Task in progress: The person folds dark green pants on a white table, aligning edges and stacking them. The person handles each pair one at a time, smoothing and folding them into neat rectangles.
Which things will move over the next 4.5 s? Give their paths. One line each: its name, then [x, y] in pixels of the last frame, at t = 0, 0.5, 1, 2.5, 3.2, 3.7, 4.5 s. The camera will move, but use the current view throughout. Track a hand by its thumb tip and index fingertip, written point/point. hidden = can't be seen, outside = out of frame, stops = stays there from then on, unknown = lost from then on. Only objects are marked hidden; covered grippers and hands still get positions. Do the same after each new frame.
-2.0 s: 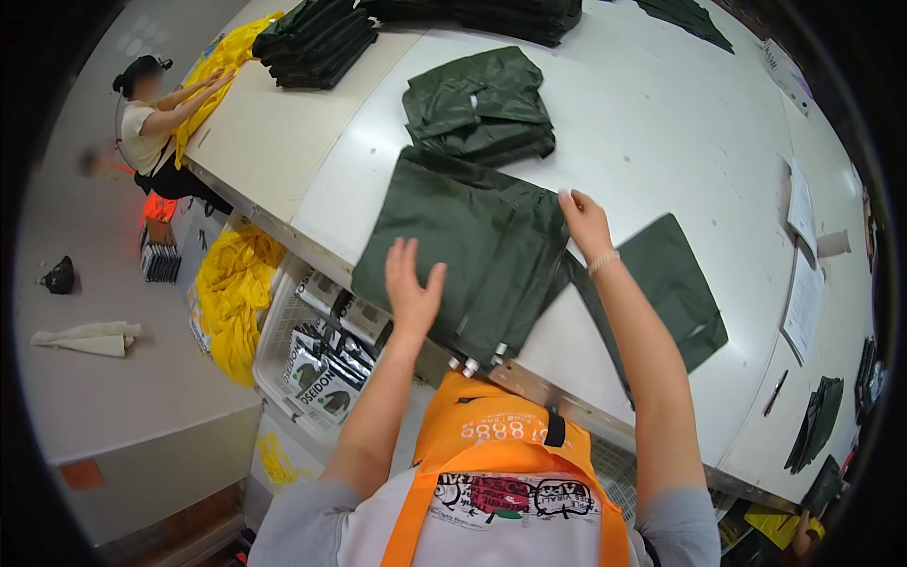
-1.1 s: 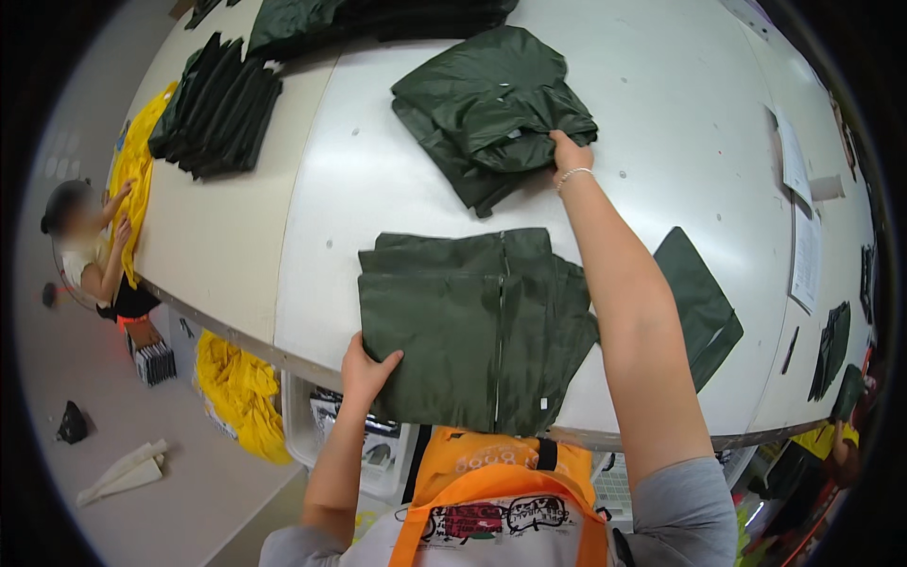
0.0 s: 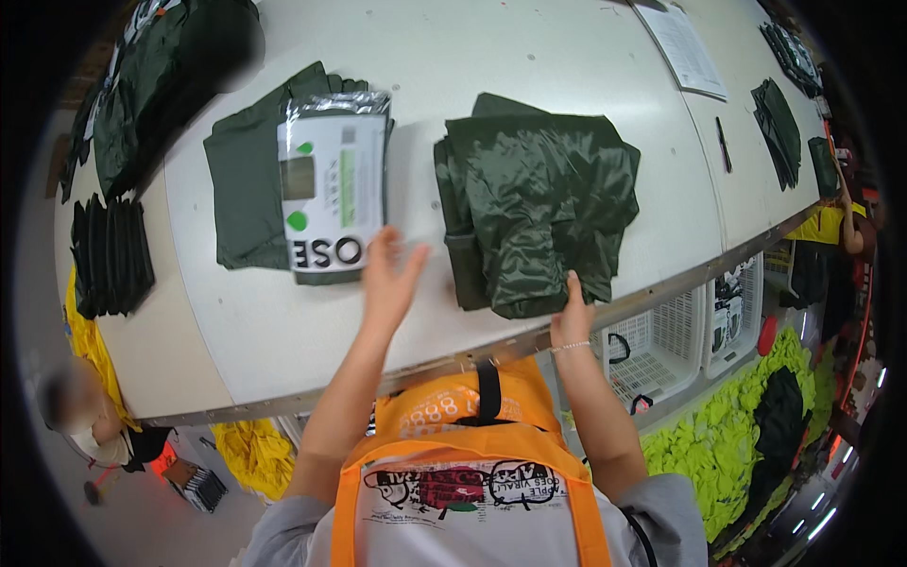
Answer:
folded dark green garment: [539, 213] [534, 208] [532, 206] [488, 235] [542, 219] [680, 302] [530, 320]
dark green zip pouch with printed front: [502, 105] [502, 105] [502, 105] [502, 105] [502, 105] [508, 197] [506, 227]
green package with white printed label: [335, 184] [364, 217] [279, 179] hidden hidden hidden hidden
left hand: [426, 251]/[395, 231] [366, 234]/[298, 219] [264, 243]/[248, 221] [490, 313]/[473, 296] [532, 297]/[523, 281] [518, 256]/[513, 233] [471, 285]/[480, 277]
right hand: [571, 273]/[576, 266] [643, 271]/[623, 276] [628, 216]/[621, 221] [485, 324]/[512, 256] [542, 263]/[564, 199] [672, 319]/[691, 283] [554, 332]/[543, 283]

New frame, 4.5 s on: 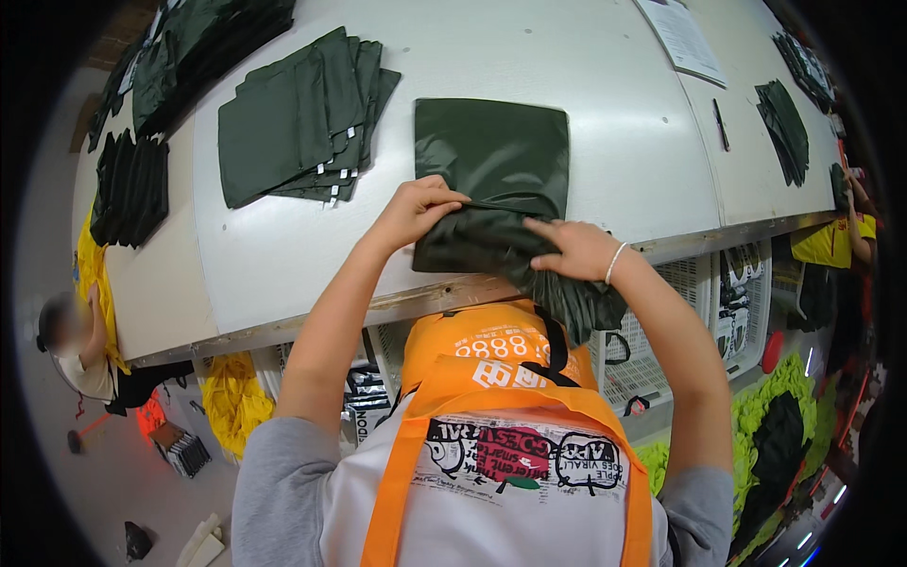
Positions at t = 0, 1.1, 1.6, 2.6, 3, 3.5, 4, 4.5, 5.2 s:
folded dark green garment: [513, 255] [531, 248] [527, 263] [483, 202] [476, 205] [473, 194] [486, 159] [501, 121] [530, 118]
dark green zip pouch with printed front: [492, 159] [502, 144] [513, 130] [484, 119] [480, 125] [483, 114] [476, 99] [472, 89] [494, 91]
left hand: [455, 208]/[464, 201] [501, 259]/[482, 249] [549, 219]/[563, 206] [473, 212]/[481, 201] [473, 202]/[483, 194] [469, 196]/[479, 190] [458, 183]/[468, 175] [487, 187]/[518, 135] [512, 168]/[555, 136]
right hand: [535, 264]/[527, 219] [531, 196]/[551, 182] [515, 187]/[514, 172] [498, 151]/[500, 147] [437, 122]/[440, 118] [444, 122]/[448, 118] [514, 210]/[508, 204] [508, 174]/[492, 172] [515, 180]/[505, 198]

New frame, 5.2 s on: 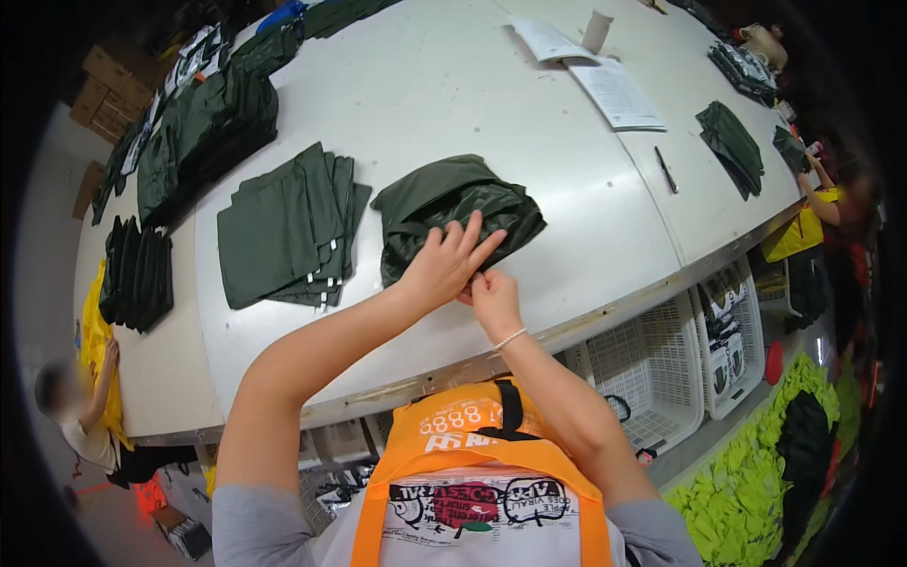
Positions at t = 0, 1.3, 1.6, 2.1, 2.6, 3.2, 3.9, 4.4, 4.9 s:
folded dark green garment: [479, 215] [501, 264] [515, 271] [519, 256] [519, 269] [487, 273] hidden hidden hidden
dark green zip pouch with printed front: [446, 196] [445, 243] [450, 250] [453, 251] [465, 252] [433, 295] [432, 291] [439, 298] [440, 287]
left hand: [467, 264]/[498, 230] [494, 293]/[500, 273] [495, 298]/[511, 279] [515, 278]/[524, 242] [494, 333]/[508, 302] [501, 338]/[500, 313] [489, 267]/[473, 255] [518, 324]/[505, 277] [520, 313]/[511, 273]
right hand: [472, 273]/[465, 291] [544, 279]/[554, 270] [517, 333]/[511, 325] [490, 342]/[490, 341] [515, 339]/[517, 337] [508, 341]/[515, 339] [493, 261]/[497, 253] [529, 317]/[526, 296] [534, 296]/[540, 287]

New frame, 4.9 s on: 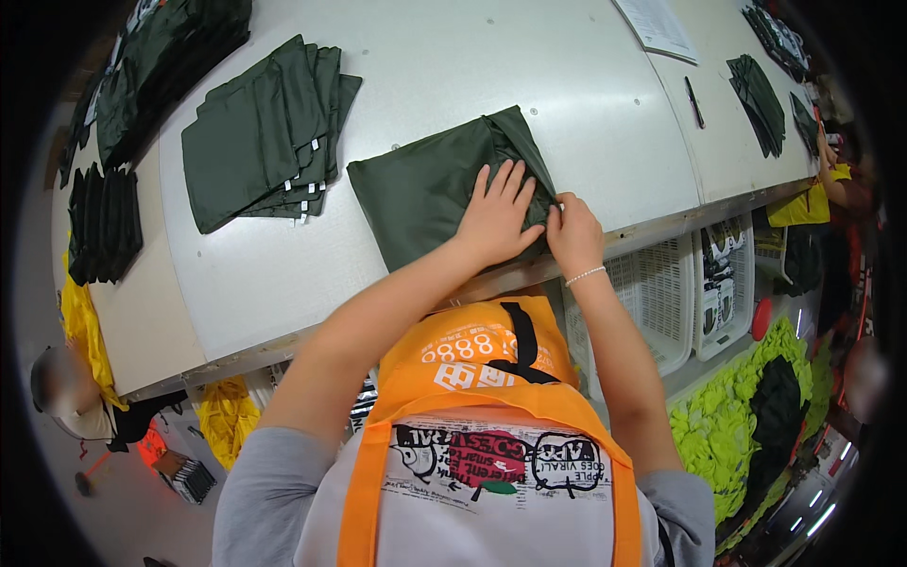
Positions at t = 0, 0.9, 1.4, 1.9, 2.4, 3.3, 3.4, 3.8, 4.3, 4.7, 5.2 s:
dark green zip pouch with printed front: [445, 191] [459, 224] [477, 251] [479, 247] [459, 227] [464, 225] [428, 280] [318, 411] [300, 416] stops
left hand: [537, 227]/[529, 180] [505, 204]/[506, 161] [484, 165]/[480, 132] [483, 131]/[477, 141] [480, 129]/[469, 138] [400, 301]/[353, 298] [368, 365]/[331, 373] [237, 428]/[233, 432] [190, 282]/[170, 293] unknown
right hand: [553, 209]/[561, 199] [521, 171]/[518, 153] [500, 145]/[501, 139] [492, 129]/[498, 130] [547, 259]/[546, 252] [497, 227]/[511, 216] [432, 277]/[447, 259] [274, 386]/[272, 365] [97, 227]/[75, 235] [96, 230]/[84, 229] [93, 227]/[92, 227]

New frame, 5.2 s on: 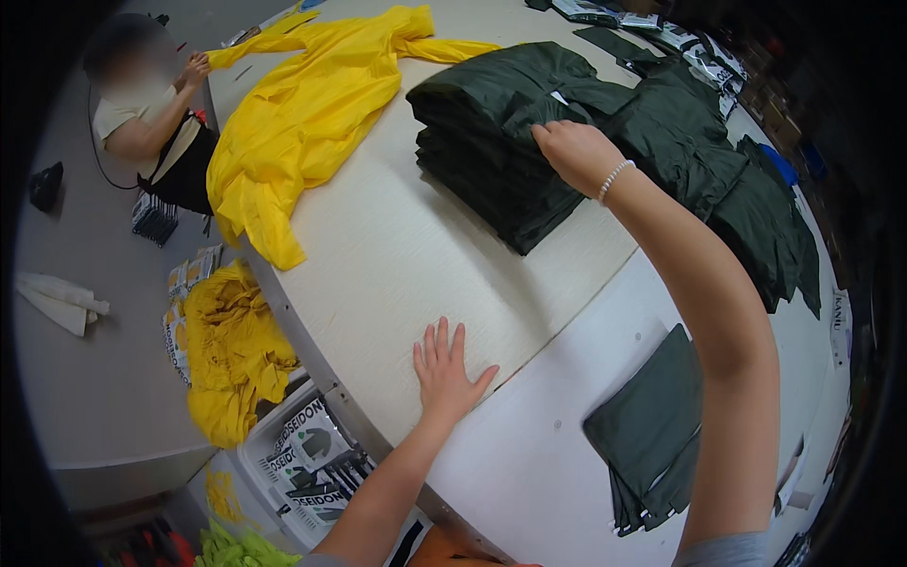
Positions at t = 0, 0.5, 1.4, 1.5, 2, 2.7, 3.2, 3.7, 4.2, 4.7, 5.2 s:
folded dark green garment: [510, 96] [516, 445] [533, 540] [567, 538] [669, 565] outside outside outside outside outside outside
dark green zip pouch with printed front: hidden [667, 421] [667, 421] [667, 421] [667, 421] [668, 456] [622, 547] outside [666, 558] outside outside
left hand: [493, 369]/[460, 327] [463, 478]/[458, 458] [493, 549]/[469, 523] [526, 542]/[507, 526] outside [643, 510]/[666, 487] outside/[599, 564] outside [617, 547]/[607, 544] outside outside
right hand: [554, 149]/[550, 144] [464, 535]/[478, 520] [550, 559]/[611, 540] [573, 557]/[633, 542] outside/[670, 562] outside outside outside outside outside outside

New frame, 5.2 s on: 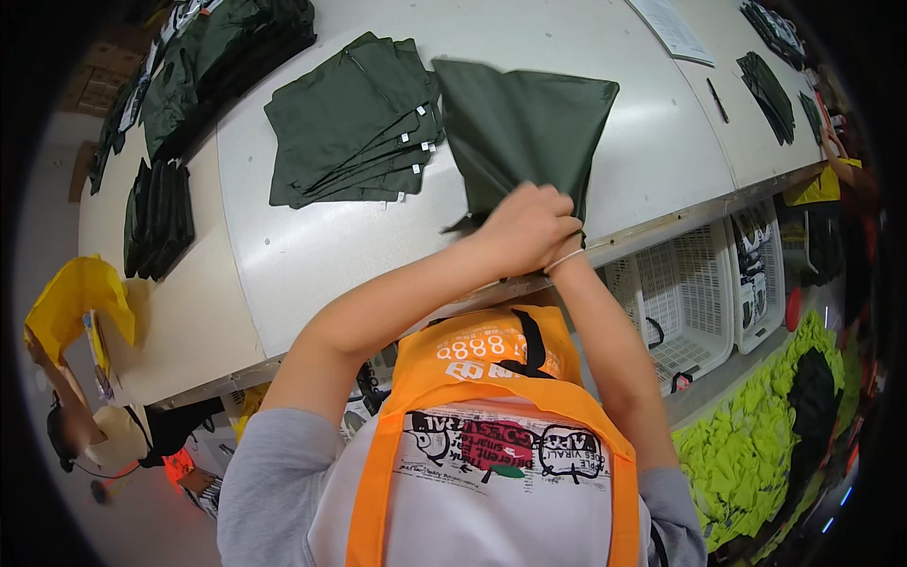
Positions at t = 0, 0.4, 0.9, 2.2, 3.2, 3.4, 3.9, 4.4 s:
folded dark green garment: [542, 236] [538, 217] [495, 204] [478, 217] [522, 155] [537, 141] [546, 124] [548, 132]
dark green zip pouch with printed front: [524, 142] [563, 116] [494, 127] [490, 140] [508, 104] [519, 95] [520, 82] [516, 95]
left hand: [556, 239]/[567, 226] [478, 200]/[479, 144] [475, 230]/[484, 220] [491, 221]/[503, 218] [517, 209]/[551, 163] [518, 187]/[553, 142] [516, 167]/[562, 124] [528, 170]/[563, 123]
right hand: [515, 210]/[519, 193] [573, 164]/[582, 151] [513, 148]/[525, 152] [453, 156]/[454, 143] [524, 208]/[511, 206] [531, 197]/[515, 195] [525, 172]/[510, 174] [527, 199]/[519, 206]

